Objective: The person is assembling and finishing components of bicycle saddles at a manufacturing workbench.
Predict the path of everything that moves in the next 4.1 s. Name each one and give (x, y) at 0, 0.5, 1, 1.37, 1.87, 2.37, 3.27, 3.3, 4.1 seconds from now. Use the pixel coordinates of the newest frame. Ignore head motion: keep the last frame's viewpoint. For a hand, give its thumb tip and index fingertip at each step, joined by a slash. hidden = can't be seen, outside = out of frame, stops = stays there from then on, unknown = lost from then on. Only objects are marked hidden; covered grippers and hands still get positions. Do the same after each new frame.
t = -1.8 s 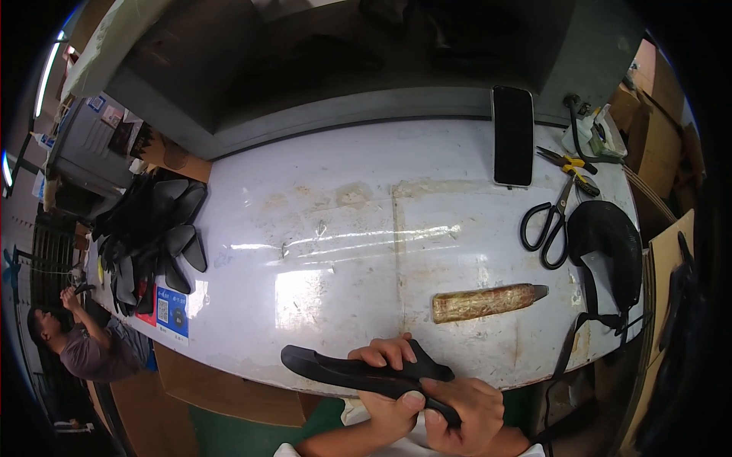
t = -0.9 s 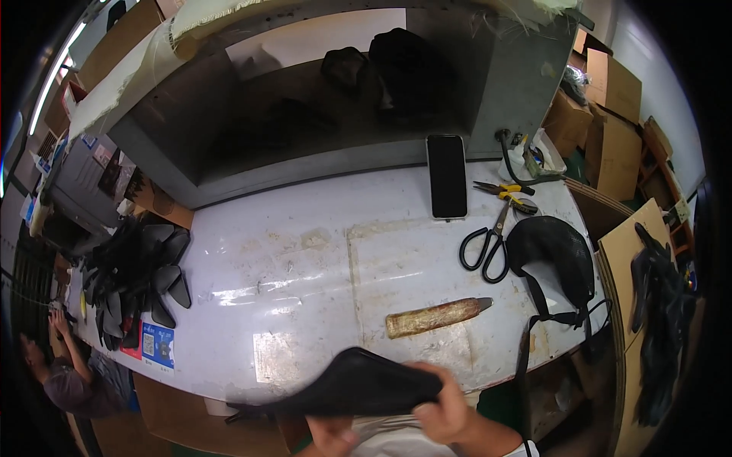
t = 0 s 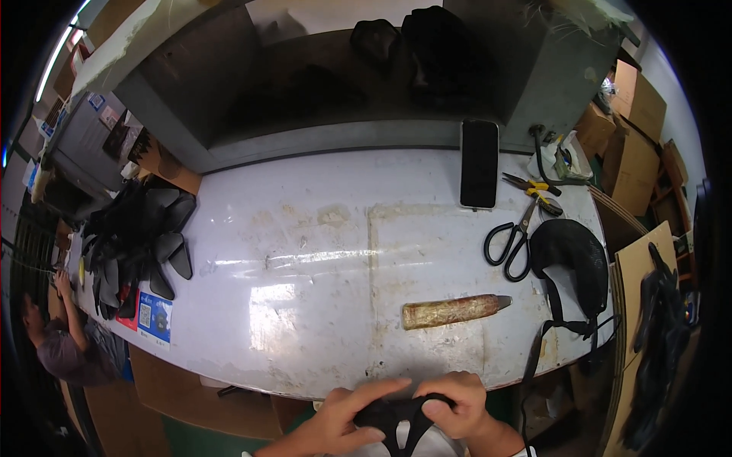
black bicycle saddle with cutout: (400, 420) (446, 415) (445, 409) (382, 394) (368, 383) (387, 406) (667, 301) stops
black saddle cover pad: (159, 282) (159, 282) (159, 282) (159, 282) (159, 282) (159, 282) hidden hidden (173, 273)
left hand: (394, 421)/(395, 387) (436, 438)/(434, 422) (423, 427)/(423, 411) (333, 339)/(361, 349) (303, 329)/(332, 334) (315, 407)/(282, 415) (321, 369)/(332, 352) (323, 384)/(336, 368) (171, 277)/(158, 278)
right hand: (422, 404)/(415, 393) (470, 391)/(454, 394) (478, 401)/(461, 387) (388, 440)/(402, 456) (374, 452)/outside (425, 393)/(442, 383) (634, 323)/(631, 322) (610, 316)/(608, 317) (405, 393)/(397, 379)

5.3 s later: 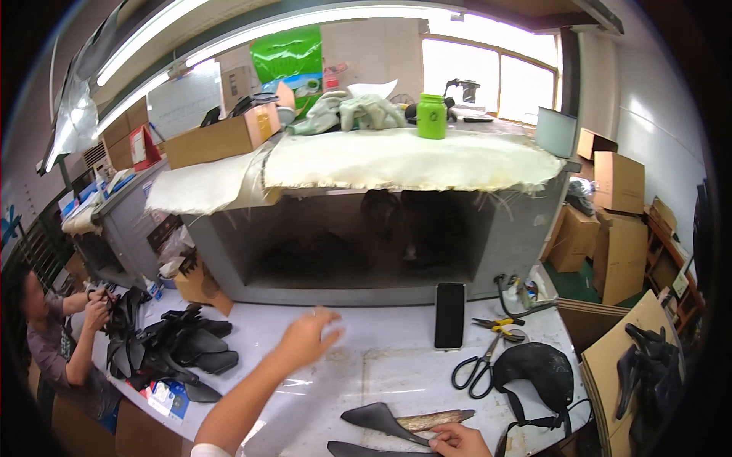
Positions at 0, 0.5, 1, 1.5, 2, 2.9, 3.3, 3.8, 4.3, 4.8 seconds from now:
black saddle cover pad: (383, 432) (407, 420) (343, 292) hidden hidden hidden hidden hidden hidden hidden
black saddle cover pad: hidden hidden (270, 351) (291, 365) (291, 364) (274, 422) outside outside outside outside
glossy black saddle base shell: hidden hidden hidden hidden (416, 250) (347, 454) (364, 456) (375, 452) (369, 450) (369, 451)
left hand: (339, 333)/(336, 320) (293, 264)/(292, 258) (252, 326)/(265, 329) (283, 334)/(298, 344) (287, 333)/(302, 343) (278, 383)/(290, 404) (307, 439)/(331, 443) outside/(367, 430) outside/(360, 435) outside/(361, 453)
right hand: (433, 442)/(433, 432) (463, 424)/(456, 422) (404, 292)/(399, 291) (379, 263)/(379, 254) (404, 266)/(410, 252) outside/(346, 450) outside outside/(391, 436) outside/(383, 444) outside/(375, 455)

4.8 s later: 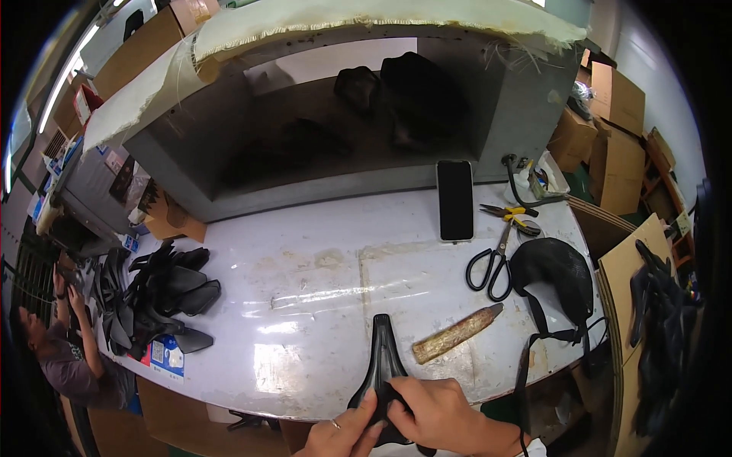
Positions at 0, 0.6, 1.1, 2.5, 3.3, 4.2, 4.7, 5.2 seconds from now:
black saddle cover pad: (389, 409) (389, 407) (390, 414) (386, 378) (390, 381) (398, 385) (394, 391) (393, 391)
glossy black saddle base shell: (384, 384) (384, 381) (386, 380) (385, 382) (390, 386) (390, 393) stops
left hand: (380, 424)/(375, 392) (385, 423)/(379, 388) (388, 433)/(390, 386) (371, 373)/(376, 340) (388, 372)/(386, 338) (384, 356)/(383, 317) stops
right hand: (394, 408)/(392, 387) (402, 401)/(400, 372) (399, 409)/(400, 393) (408, 378)/(401, 351) (400, 397)/(403, 357) (411, 422)/(400, 406) (419, 449)/(414, 398) (411, 449)/(414, 398)

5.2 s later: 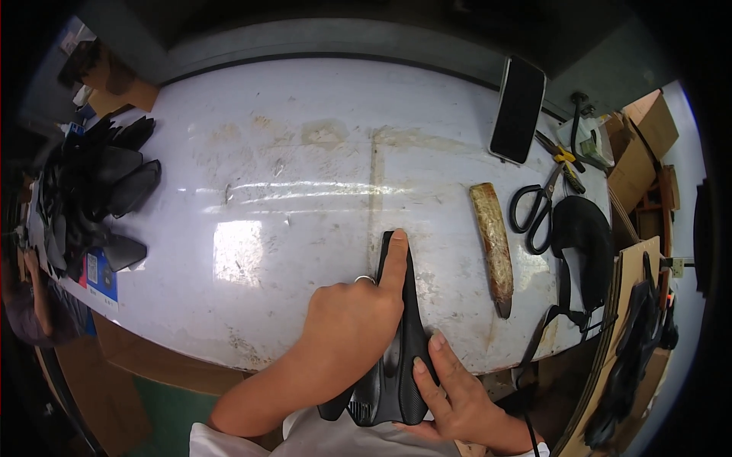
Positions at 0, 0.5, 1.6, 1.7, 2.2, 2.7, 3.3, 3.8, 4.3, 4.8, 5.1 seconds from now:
black saddle cover pad: (391, 348) (378, 347) (379, 340) (377, 339) (370, 367) (362, 413) (366, 402) (393, 424) (400, 427) (401, 422) (442, 351)
glossy black saddle base shell: (388, 356) (381, 353) (378, 345) (377, 345) (374, 369) (362, 416) (367, 404) (393, 424) (400, 427) (401, 422) (442, 351)
left hand: (386, 296)/(394, 238) (364, 411)/(390, 362) (373, 422)/(363, 358) (371, 425)/(363, 360) (319, 357)/(320, 324) (331, 379)/(346, 372) (351, 396)/(361, 396) (389, 437)/(393, 430) (395, 445)/(390, 439) (390, 443)/(386, 437) (359, 427)/(381, 369)
right hand: (399, 421)/(417, 362) (397, 417)/(412, 359) (393, 417)/(409, 358) (391, 418)/(407, 358) (395, 435)/(411, 379) outside/(403, 437) outside/(410, 433) (426, 381)/(397, 377) (421, 401)/(402, 401) (416, 446)/(417, 440) (450, 389)/(438, 368)

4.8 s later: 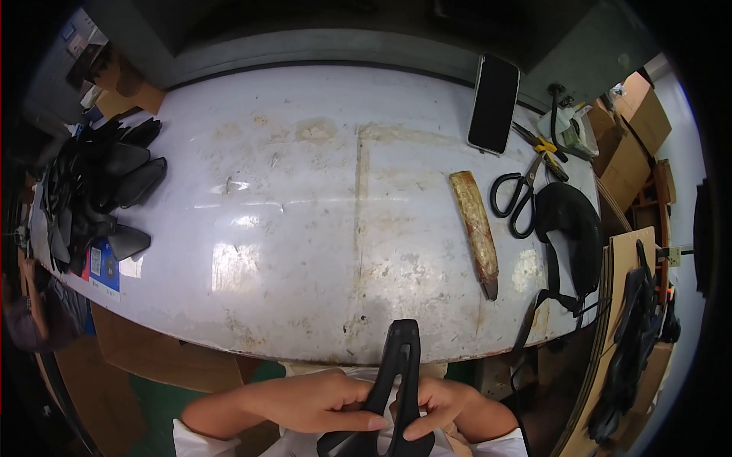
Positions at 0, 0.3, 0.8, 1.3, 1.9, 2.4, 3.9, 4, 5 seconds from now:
black saddle cover pad: (392, 406) (430, 330) (380, 386) (384, 397) (379, 394) (381, 398) (391, 386) (390, 386) (400, 386)
glossy black saddle base shell: (392, 406) (430, 330) (380, 386) (384, 397) (379, 394) (381, 398) (391, 386) (390, 386) (400, 386)
flat metal tool with tape-wrapped handle: (476, 233) (476, 233) (476, 233) (476, 233) (484, 223) (455, 403) (447, 387) (450, 381) (459, 411)
left hand: (380, 426)/(377, 421) (348, 409)/(370, 351) (371, 371)/(373, 340) (387, 385)/(376, 359) (417, 368)/(418, 347) (417, 369)/(422, 350) (405, 369)/(414, 354) (404, 371)/(414, 355) (411, 376)/(422, 355)
right hand: (409, 431)/(410, 426) (439, 368)/(426, 349) (423, 353)/(407, 314) (407, 369)/(406, 355) (488, 245)/(499, 208) outside/(441, 443) (450, 456)/(451, 436) (462, 454)/(457, 433) (487, 455)/(480, 442)

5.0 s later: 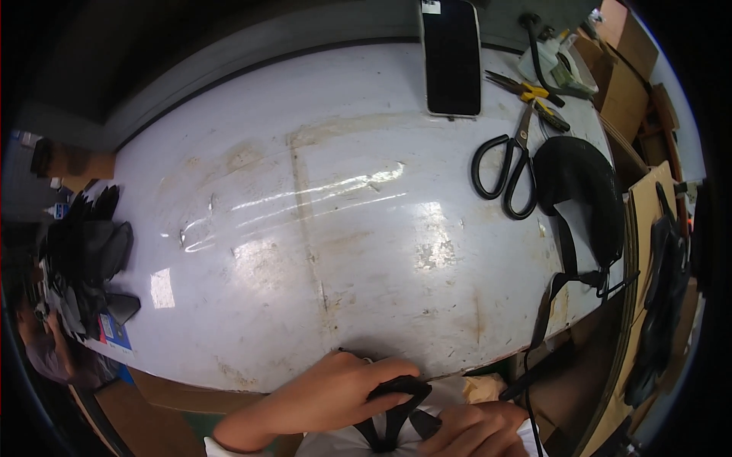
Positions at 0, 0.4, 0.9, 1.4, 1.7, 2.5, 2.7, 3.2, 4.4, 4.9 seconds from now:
black saddle cover pad: (389, 411) (376, 418) (367, 419) (366, 412) (364, 411) (365, 412) (364, 409) (323, 393) (376, 405) (339, 402)
glossy black saddle base shell: (389, 411) (376, 418) (367, 419) (366, 412) (364, 411) (365, 412) (364, 409) (324, 397) (377, 409) (341, 406)
flat metal tool with tape-wrapped handle: (448, 440) (446, 436) (443, 431) (412, 422) (404, 425) (448, 434) (460, 431) (518, 411) outside outside
left hand: (400, 400)/(410, 376) (400, 396)/(412, 374) (396, 391)/(401, 379) (374, 402)/(383, 380) (366, 404)/(383, 384) (367, 397)/(377, 379) (368, 400)/(374, 382) (276, 420)/(262, 395) (345, 442)/(345, 423) (340, 447)/(328, 416)
right hand: outside outside outside outside outside outside/(437, 448) outside/(454, 444) (488, 409)/(487, 371) outside outside

